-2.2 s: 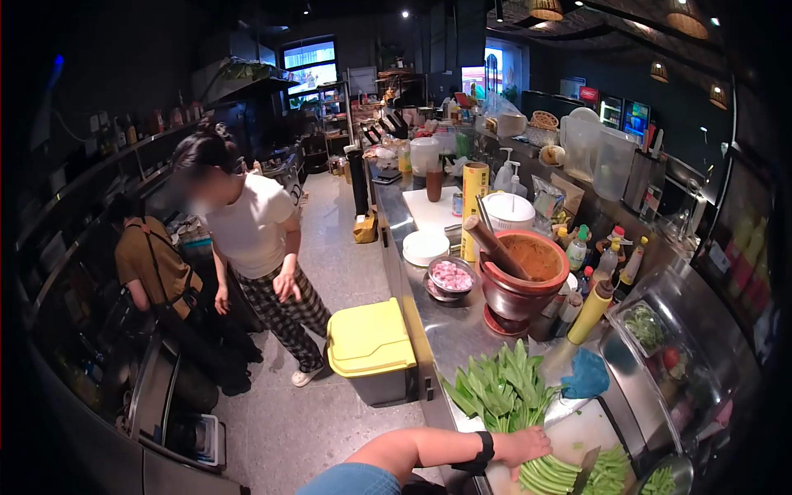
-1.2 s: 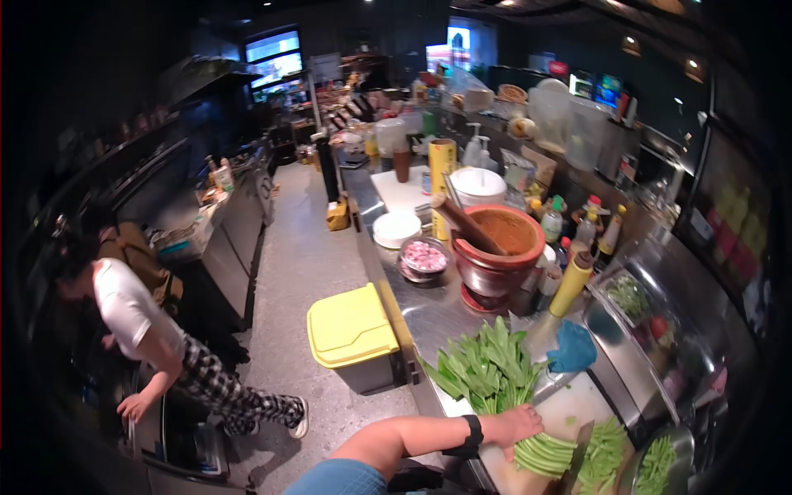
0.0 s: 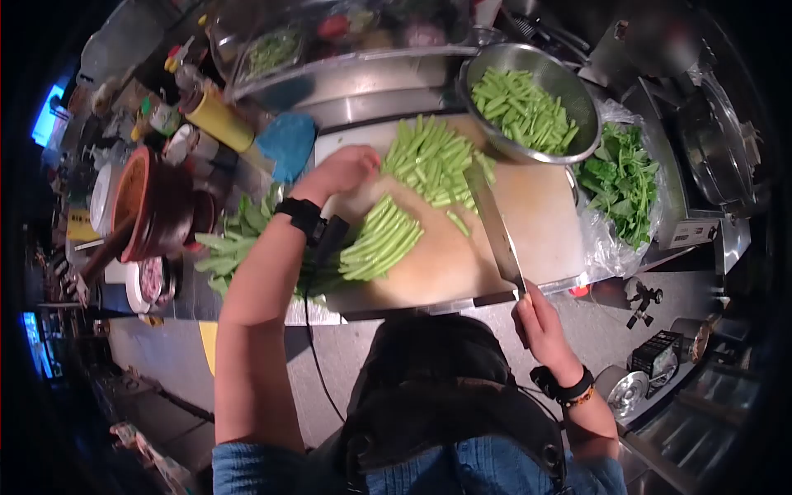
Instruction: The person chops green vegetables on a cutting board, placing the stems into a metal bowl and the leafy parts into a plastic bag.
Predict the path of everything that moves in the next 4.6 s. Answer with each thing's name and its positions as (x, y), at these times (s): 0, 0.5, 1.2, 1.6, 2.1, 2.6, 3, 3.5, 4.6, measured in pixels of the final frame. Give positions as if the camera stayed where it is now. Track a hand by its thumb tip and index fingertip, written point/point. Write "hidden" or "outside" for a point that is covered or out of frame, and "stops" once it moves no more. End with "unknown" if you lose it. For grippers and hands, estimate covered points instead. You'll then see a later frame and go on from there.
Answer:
cleaver with red handle: (497, 233) (403, 231) (389, 231) (379, 207) (399, 186) (377, 243) (350, 215) (372, 171) (341, 227)
bunch of leafy greens: (285, 247) (288, 259) (292, 259) (292, 262) (288, 257) (285, 256) (287, 258) (284, 259) (280, 258)
left hand: (370, 171)/(370, 168) (373, 269)/(340, 225) (373, 261)/(344, 224) (371, 264)/(345, 225) (388, 247)/(347, 198) (359, 259)/(332, 221) (358, 260)/(334, 223) (359, 241)/(334, 210) (343, 255)/(315, 227)
right hand: (519, 301)/(513, 280) (454, 297)/(448, 272) (430, 281)/(435, 268) (411, 251)/(420, 253) (443, 254)/(442, 242) (420, 293)/(425, 275) (392, 258)/(402, 248) (406, 231)/(409, 234) (366, 264)/(378, 251)

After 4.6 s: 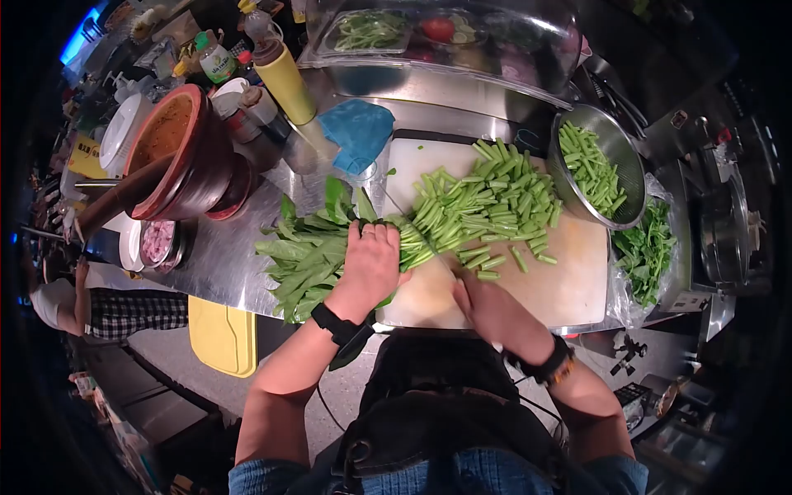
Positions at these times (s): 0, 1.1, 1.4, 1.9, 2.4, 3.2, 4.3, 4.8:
cleaver with red handle: (428, 244) (559, 285) (578, 294) (539, 285) (498, 305) (653, 227) (580, 253) (564, 262)
bunch of leafy greens: (324, 254) (306, 242) (320, 250) stops
pile of chopped green stems: (493, 200) (493, 200) (517, 207) (522, 212) (505, 219) (646, 177) (511, 198) (507, 221)
left hand: (407, 268)/(385, 233) (415, 283)/(412, 204) (494, 228)/(462, 174) (526, 273)/(502, 225) (504, 275)/(494, 245) (650, 192)/(646, 159) (547, 189)/(526, 160) (531, 241)/(516, 197)
right hand: (453, 287)/(458, 275) (573, 332)/(564, 351) (587, 335)/(574, 349) (553, 315)/(530, 321) (505, 324)/(488, 334) (646, 260)/(637, 255) (584, 308)/(586, 287) (571, 309)/(567, 313)

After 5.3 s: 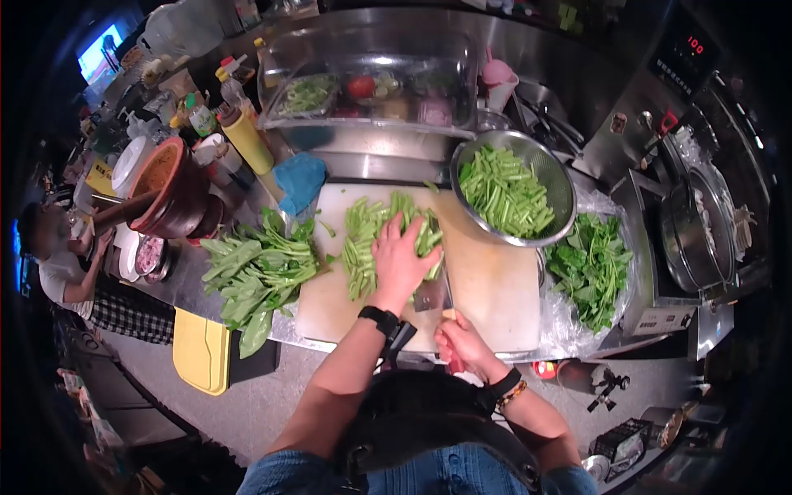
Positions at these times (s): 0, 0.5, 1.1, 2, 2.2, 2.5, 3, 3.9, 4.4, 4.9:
cleaver with red handle: (436, 285) (444, 287) (560, 219) (432, 188) (440, 205) (424, 228) (452, 250) (424, 275) (564, 205) (468, 198)
pile of chopped green stems: (394, 240) (393, 234) (524, 168) (384, 238) (389, 239) (395, 250) (383, 260) (388, 233) (525, 160) (509, 188)
left hand: (437, 252)/(420, 220) (443, 251)/(429, 220) (553, 184)/(537, 149) (395, 265)/(361, 225) (404, 223)/(381, 192) (403, 237)/(387, 216) (401, 309)/(365, 256) (423, 249)/(408, 220) (568, 178)/(554, 145) (414, 210)/(393, 188)
right hand: (440, 325)/(442, 326) (447, 332)/(449, 330) (556, 265)/(555, 259) (450, 236)/(449, 213) (452, 240)/(450, 220) (452, 270)/(445, 247) (476, 296)/(473, 297) (430, 321)/(431, 314) (557, 253)/(556, 246) (503, 267)/(495, 243)

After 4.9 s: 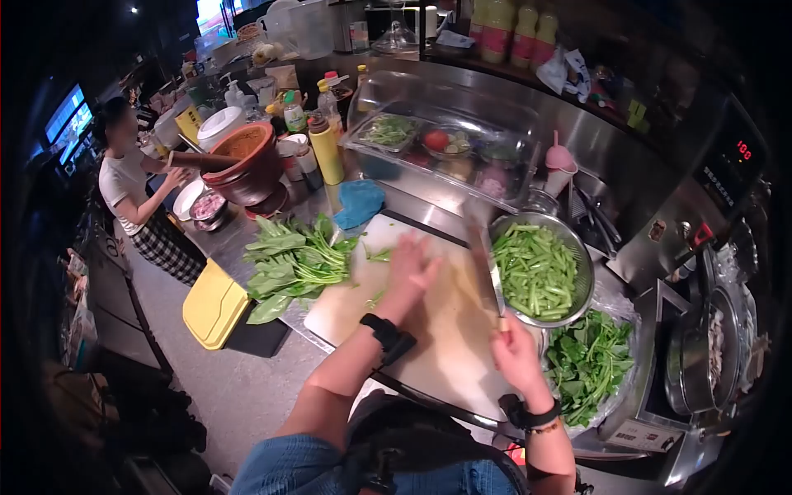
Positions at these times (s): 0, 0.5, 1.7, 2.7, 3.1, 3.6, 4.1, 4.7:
cleaver with red handle: (486, 262) (395, 274) (453, 312) (471, 303) (414, 293) (423, 311) (477, 334) (415, 298)
bunch of leafy greens: (297, 260) (297, 260) (297, 260) (297, 260) (300, 252) (302, 253) (384, 284) (381, 289)
left hand: (441, 259)/(431, 236) (406, 306)/(404, 291) (463, 290)/(459, 263) (354, 317)/(342, 251) (314, 284)/(335, 237) (316, 252)/(321, 233) (424, 308)/(426, 266) (391, 321)/(397, 266)
right hand: (496, 331)/(498, 309) (436, 315)/(427, 293) (437, 363)/(436, 354) (471, 366)/(470, 349) (400, 351)/(403, 334) (406, 367)/(415, 349) (455, 388)/(459, 377) (413, 347)/(424, 337)

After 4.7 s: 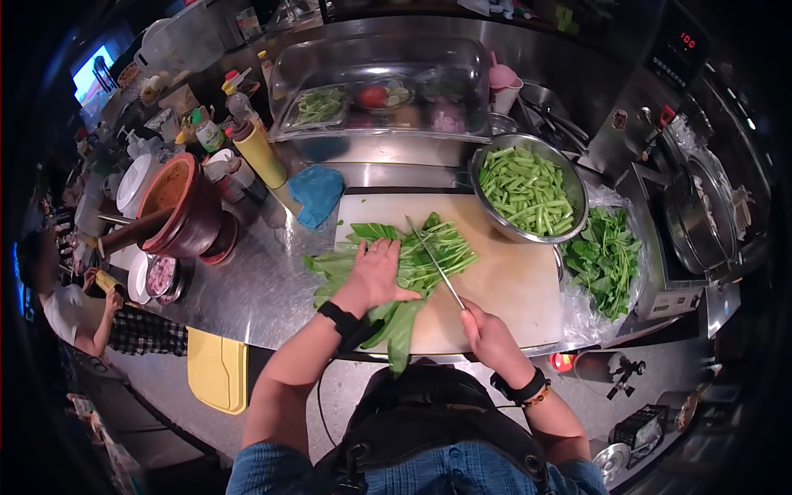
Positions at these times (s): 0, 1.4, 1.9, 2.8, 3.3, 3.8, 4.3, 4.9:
cleaver with red handle: (437, 266) (433, 262) (428, 267) (391, 256) (425, 226) (397, 298) (383, 270) (485, 241)
bunch of leafy greens: (389, 272) (405, 281) (405, 279) (403, 269) (406, 263) (410, 260) (415, 254) (431, 250)
left hand: (416, 299)/(393, 241) (392, 284)/(378, 238) (411, 318)/(379, 270) (392, 314)/(381, 281) (404, 299)/(369, 243) (382, 313)/(353, 284) (376, 317)/(367, 297) (401, 273)/(393, 237)
right hand: (462, 316)/(463, 300) (468, 315)/(462, 311) (459, 321)/(459, 309) (416, 287)/(427, 292) (449, 282)/(449, 287) (425, 331)/(434, 324) (406, 304)/(414, 304) (507, 290)/(514, 283)

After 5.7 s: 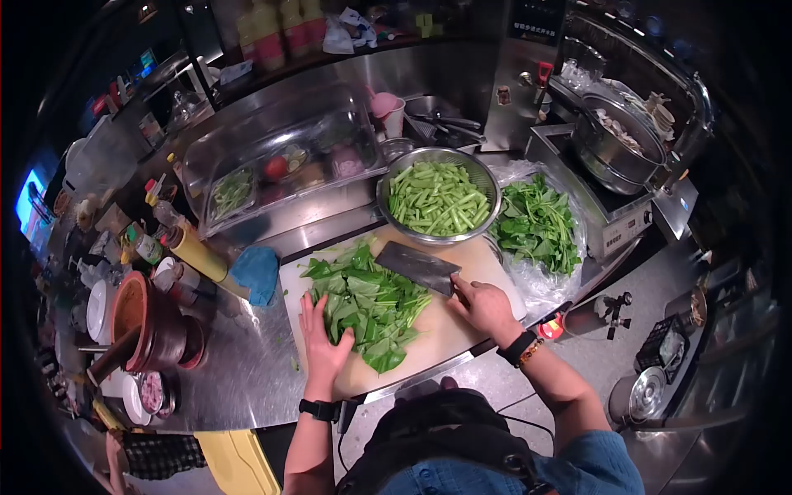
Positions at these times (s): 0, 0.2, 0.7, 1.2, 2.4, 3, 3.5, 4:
pile of chopped green stems: (437, 198) (437, 198) (437, 200) (436, 208) (227, 350) stops
metal colander bowl: (438, 196) (438, 196) (439, 196) (438, 204) (230, 349) stops
left hand: (346, 330)/(324, 296) (345, 332)/(321, 297) (321, 331)/(297, 311) (349, 317)/(309, 300) (285, 414)/(284, 406) (322, 387)/(323, 382) (489, 288)/(476, 265) (473, 205)/(474, 222)
right hand: (453, 303)/(456, 280) (459, 296)/(465, 273) (468, 225)/(464, 224) (502, 241)/(485, 235) (296, 370)/(290, 364) (379, 311)/(375, 298) (534, 283)/(531, 276) (574, 249)/(565, 246)

